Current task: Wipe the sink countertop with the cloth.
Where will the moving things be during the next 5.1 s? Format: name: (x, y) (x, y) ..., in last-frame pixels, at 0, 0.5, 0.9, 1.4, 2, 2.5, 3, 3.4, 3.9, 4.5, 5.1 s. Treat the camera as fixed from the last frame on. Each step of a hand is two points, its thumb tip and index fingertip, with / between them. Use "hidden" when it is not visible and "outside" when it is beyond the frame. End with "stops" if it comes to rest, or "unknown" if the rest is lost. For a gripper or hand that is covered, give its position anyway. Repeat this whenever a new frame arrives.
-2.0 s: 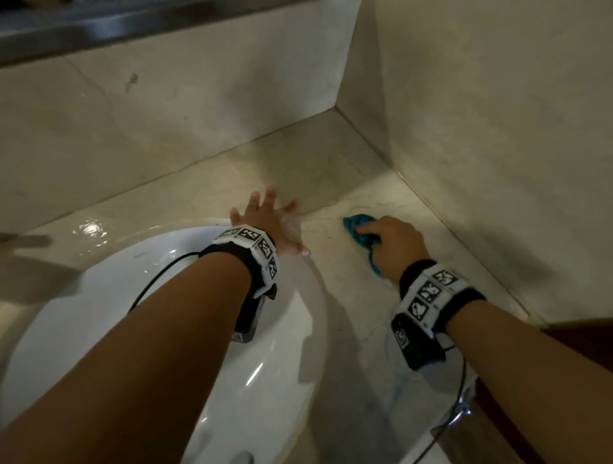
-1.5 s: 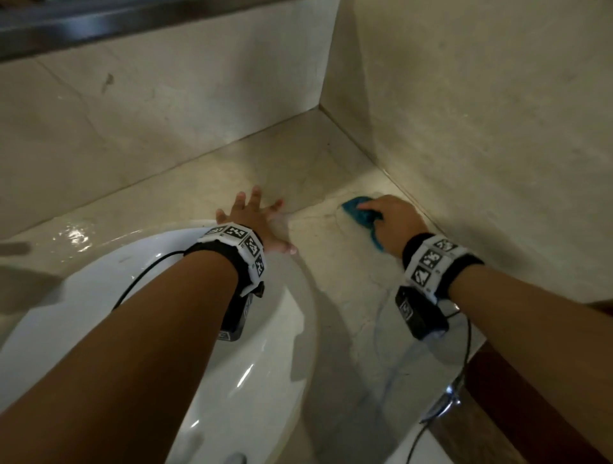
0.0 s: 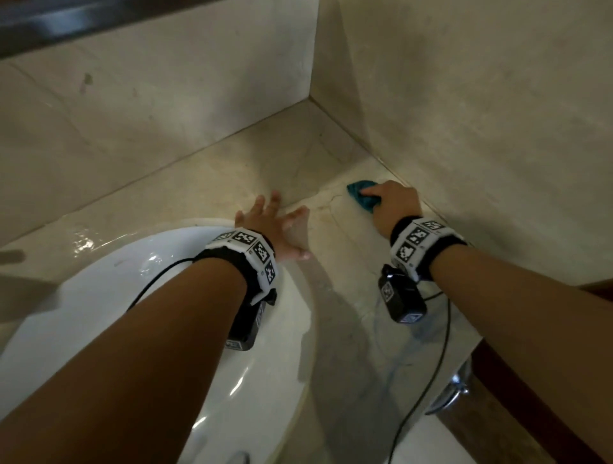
teal cloth: (363, 194) (343, 257) (371, 217) (387, 213) (338, 267) (329, 280) (389, 199) (336, 287) (363, 236) (395, 249) (350, 244)
left hand: (309, 255)/(306, 205) (308, 258)/(303, 203) (310, 262)/(303, 201) (310, 261)/(303, 200) (311, 263)/(303, 201) (315, 266)/(298, 204) (314, 268)/(298, 203) (316, 268)/(298, 202) (314, 268)/(299, 203) (314, 267)/(299, 201) (323, 267)/(304, 211)
right hand: (375, 205)/(361, 193) (373, 258)/(342, 254) (389, 233)/(371, 215) (398, 228)/(383, 207) (356, 280)/(332, 261) (345, 292)/(322, 273) (398, 208)/(389, 189) (362, 294)/(336, 286) (380, 251)/(363, 232) (413, 265)/(394, 246) (369, 257)/(348, 240)

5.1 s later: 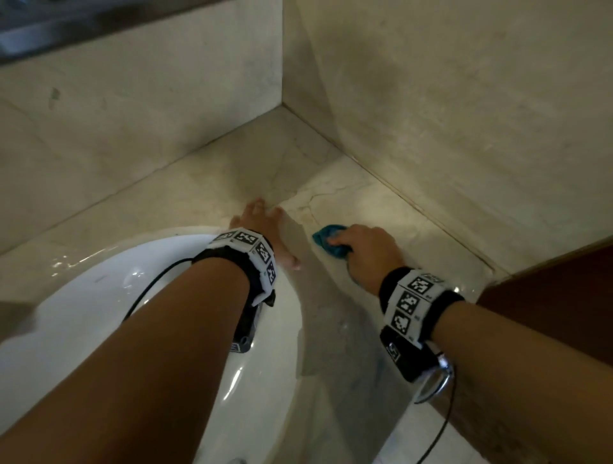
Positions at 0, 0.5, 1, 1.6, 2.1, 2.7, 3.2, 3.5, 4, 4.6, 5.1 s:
teal cloth: (331, 241) (370, 197) (347, 203) (352, 225) (349, 221) (300, 132) (290, 176) (276, 132) (271, 127) (272, 151) (311, 246)
left hand: (307, 265)/(284, 213) (321, 272)/(315, 209) (321, 272)/(315, 209) (322, 272)/(316, 208) (321, 268)/(313, 208) (278, 239)/(255, 181) (278, 239)/(255, 181) (278, 239)/(255, 180) (278, 239)/(255, 181) (277, 239)/(246, 180) (285, 241)/(269, 192)
right hand: (350, 252)/(329, 237) (379, 208)/(369, 194) (362, 212)/(345, 202) (359, 238)/(348, 226) (364, 230)/(349, 220) (309, 140)/(306, 135) (308, 179)/(292, 176) (291, 140)/(278, 130) (277, 131)/(270, 121) (289, 150)/(268, 149) (330, 243)/(311, 249)

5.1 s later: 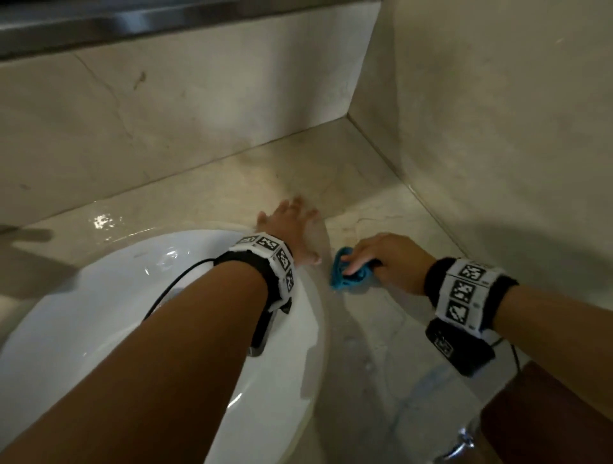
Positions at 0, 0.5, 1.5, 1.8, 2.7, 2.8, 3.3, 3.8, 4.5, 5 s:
teal cloth: (348, 271) (348, 230) (354, 331) (419, 250) (334, 344) (374, 310) (366, 313) (452, 274) (397, 300) (438, 314)
left hand: (323, 260)/(317, 205) (325, 277)/(324, 217) (325, 268)/(326, 221) (342, 306)/(348, 242) (335, 297)/(347, 247) (336, 299)/(349, 249) (341, 297)/(349, 246) (342, 294)/(350, 243) (352, 305)/(371, 267) (358, 317)/(372, 267)
right hand: (368, 273)/(347, 274) (361, 238)/(347, 226) (384, 327)/(349, 327) (433, 269)/(419, 248) (361, 358)/(331, 335) (403, 321)/(374, 300) (389, 346)/(364, 316) (455, 295)/(448, 277) (409, 314)/(398, 290) (461, 328)/(438, 303)

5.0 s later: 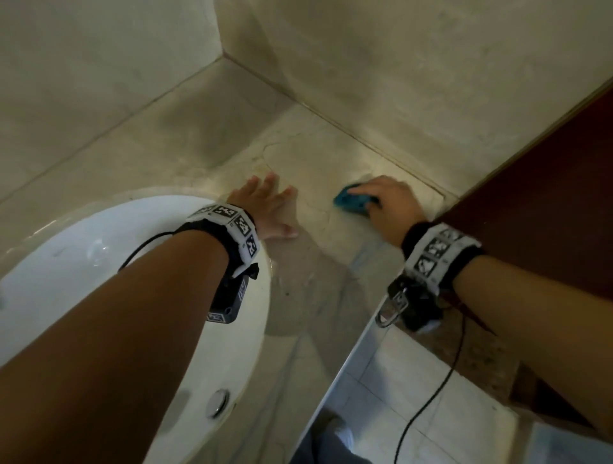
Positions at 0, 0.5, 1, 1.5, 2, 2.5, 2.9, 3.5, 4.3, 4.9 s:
teal cloth: (352, 199) (325, 249) (340, 244) (349, 249) (360, 229) (371, 224) (364, 204) (365, 175) (362, 184) (344, 218)
left hand: (292, 230)/(292, 185) (300, 234)/(294, 182) (300, 234)/(295, 185) (299, 233)/(294, 184) (301, 237)/(294, 188) (298, 232)/(293, 182) (299, 233)/(294, 184) (301, 232)/(295, 182) (299, 232)/(293, 181) (328, 306)/(267, 255)
right hand: (372, 202)/(350, 191) (347, 252)/(322, 246) (361, 250)/(340, 239) (370, 256)/(350, 245) (375, 238)/(361, 223) (384, 234)/(370, 217) (380, 207)/(363, 196) (376, 179)/(366, 165) (374, 190)/(360, 179) (360, 227)/(342, 213)

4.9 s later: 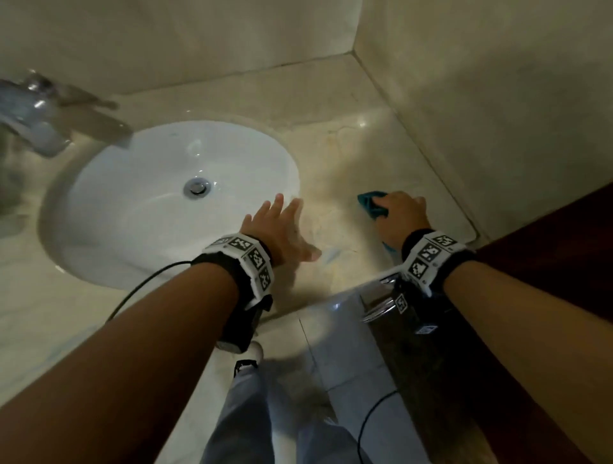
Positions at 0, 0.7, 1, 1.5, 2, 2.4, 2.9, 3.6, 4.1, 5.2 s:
teal cloth: (374, 205) (354, 255) (290, 235) (351, 226) (289, 254) (291, 248) (284, 259) (316, 215) (326, 236) (263, 277)
left hand: (319, 253)/(297, 194) (284, 314)/(254, 244) (282, 314)/(255, 244) (284, 313)/(256, 244) (284, 313)/(256, 244) (285, 313)/(256, 245) (234, 326)/(206, 274) (232, 329)/(207, 273) (233, 331)/(208, 273) (169, 357)/(154, 295)
right hand: (382, 216)/(375, 202) (357, 269)/(353, 237) (292, 239)/(290, 217) (357, 232)/(351, 210) (296, 264)/(283, 249) (293, 265)/(287, 244) (298, 264)/(287, 246) (322, 212)/(334, 201) (334, 236)/(332, 222) (265, 293)/(261, 258)

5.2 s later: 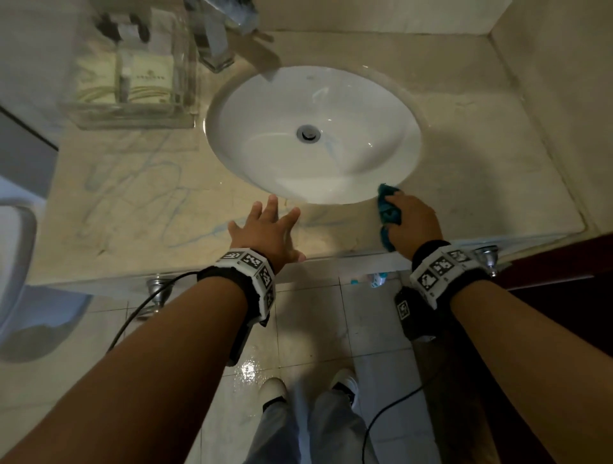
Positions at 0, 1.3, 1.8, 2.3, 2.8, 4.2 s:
teal cloth: (388, 213) (419, 211) (398, 203) (321, 216) (342, 214) (255, 234)
left hand: (305, 256)/(297, 205) (305, 260)/(298, 204) (306, 259)/(298, 204) (308, 258)/(297, 203) (307, 259)/(298, 204) (256, 259)/(238, 202)
right hand: (389, 227)/(388, 198) (423, 225)/(417, 202) (410, 212)/(396, 189) (334, 232)/(314, 206) (354, 230)/(340, 203) (269, 249)/(252, 226)

